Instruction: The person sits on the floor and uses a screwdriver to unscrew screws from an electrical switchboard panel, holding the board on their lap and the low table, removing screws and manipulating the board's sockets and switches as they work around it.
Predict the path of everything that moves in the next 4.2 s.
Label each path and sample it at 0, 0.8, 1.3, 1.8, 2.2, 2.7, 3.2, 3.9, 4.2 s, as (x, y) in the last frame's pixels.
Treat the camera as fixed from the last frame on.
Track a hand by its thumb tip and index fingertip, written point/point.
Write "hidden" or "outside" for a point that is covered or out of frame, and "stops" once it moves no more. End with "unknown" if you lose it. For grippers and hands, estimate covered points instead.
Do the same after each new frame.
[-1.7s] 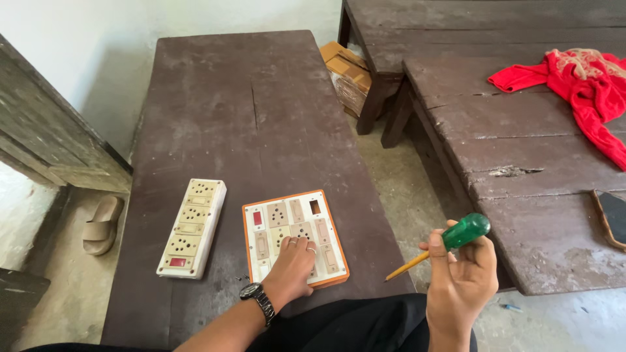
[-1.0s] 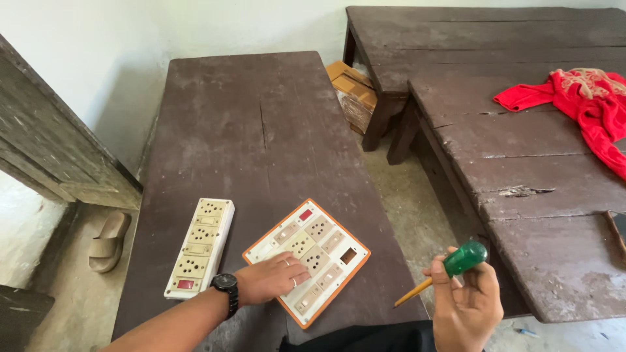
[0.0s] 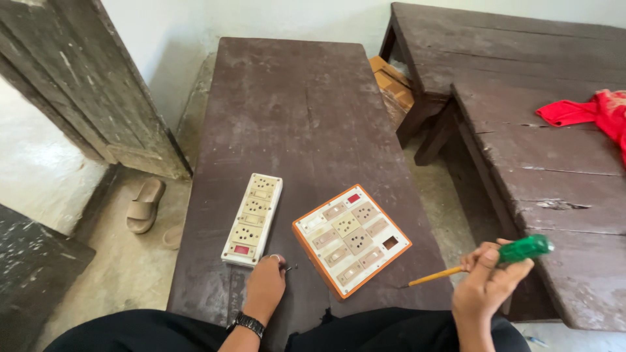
green-handled screwdriver: (487, 260) (487, 260) (492, 255) (495, 250) (494, 250) (492, 251) (489, 249) (471, 248) (465, 251)
left hand: (281, 269)/(282, 263) (320, 267)/(318, 260) (374, 264)/(376, 257) (378, 263)/(381, 255) (372, 271)/(381, 264) (374, 268)/(379, 261) (374, 269)/(378, 261) (362, 270)/(369, 259) (390, 285)/(390, 249)
right hand: (490, 249)/(501, 248) (490, 251)/(499, 245) (489, 247)/(493, 240) (489, 243)/(494, 237) (488, 243)/(492, 237) (487, 244)/(490, 237) (484, 242)/(487, 235) (468, 245)/(465, 239) (464, 252)/(465, 239)

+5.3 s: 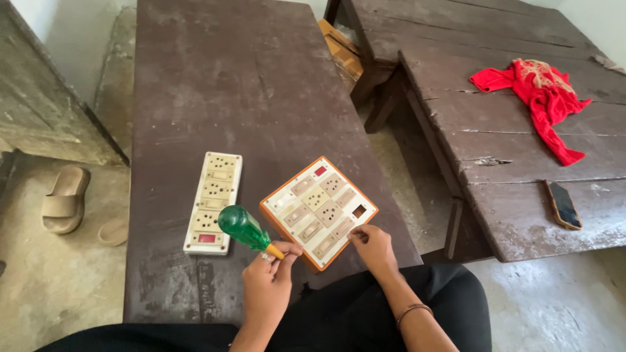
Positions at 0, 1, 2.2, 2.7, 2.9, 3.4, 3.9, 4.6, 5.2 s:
green-handled screwdriver: (266, 246) (269, 231) (277, 231) (276, 230) (277, 230) (278, 233) stops

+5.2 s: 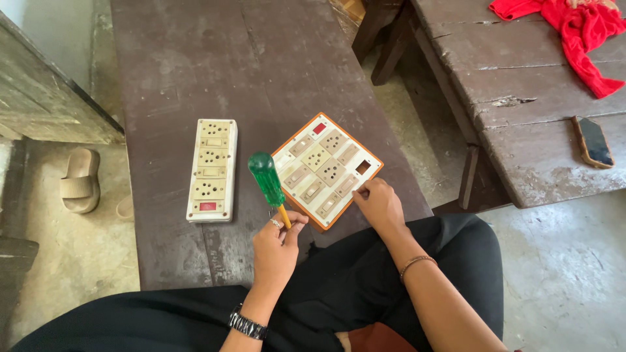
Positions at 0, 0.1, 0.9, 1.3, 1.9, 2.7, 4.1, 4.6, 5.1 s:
green-handled screwdriver: (279, 202) (278, 203) (282, 205) (283, 202) (388, 144) (397, 139) (405, 137) (396, 138) (389, 142)
left hand: (300, 222)/(303, 219) (301, 221)/(304, 220) (302, 224)/(306, 222) (302, 222)/(304, 220) (384, 168)/(381, 162) (387, 177)/(381, 169) (385, 175)/(383, 162) (377, 173)/(376, 161) (377, 173)/(377, 164)
right hand: (355, 194)/(361, 195) (353, 194)/(363, 197) (357, 191)/(359, 189) (360, 185)/(366, 186) (392, 146)/(380, 136) (412, 141)/(403, 114) (410, 140)/(421, 113) (401, 143)/(411, 114) (393, 145)/(403, 116)

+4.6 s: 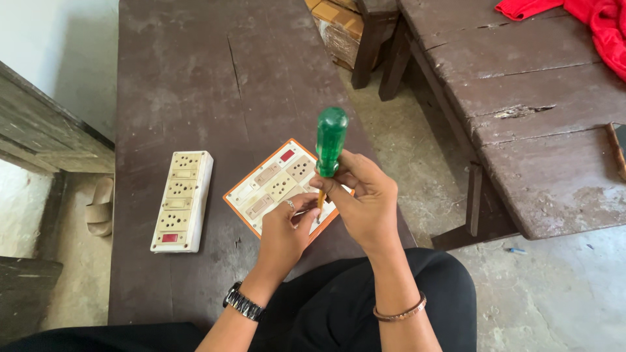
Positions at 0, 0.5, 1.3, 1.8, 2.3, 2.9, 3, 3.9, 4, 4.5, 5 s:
green-handled screwdriver: (326, 174) (317, 178) (321, 183) (328, 190) (331, 186) (322, 179) (318, 182) (333, 184) (334, 182) stops
left hand: (317, 210)/(318, 196) (316, 210)/(318, 199) (321, 211)/(318, 204) (318, 216)/(329, 209) (319, 212)/(323, 196) (318, 210)/(319, 198) (315, 209)/(319, 195) (321, 211)/(325, 194) (330, 213)/(325, 197) (320, 203)/(323, 190) (321, 204)/(325, 192)
right hand: (318, 182)/(324, 151) (308, 186)/(314, 155) (308, 188)/(314, 164) (329, 197)/(324, 173) (316, 196)/(313, 178) (315, 198)/(313, 176) (317, 195)/(317, 175) (319, 196)/(324, 179) (321, 193)/(329, 181) (317, 187)/(322, 175) (316, 187)/(324, 176)

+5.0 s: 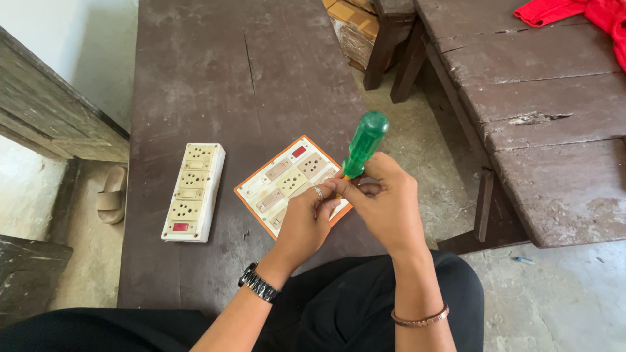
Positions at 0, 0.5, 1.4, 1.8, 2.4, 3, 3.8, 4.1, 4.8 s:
green-handled screwdriver: (350, 174) (347, 174) (347, 176) (347, 177) (336, 178) (335, 180) (341, 173) (342, 175) (351, 171)

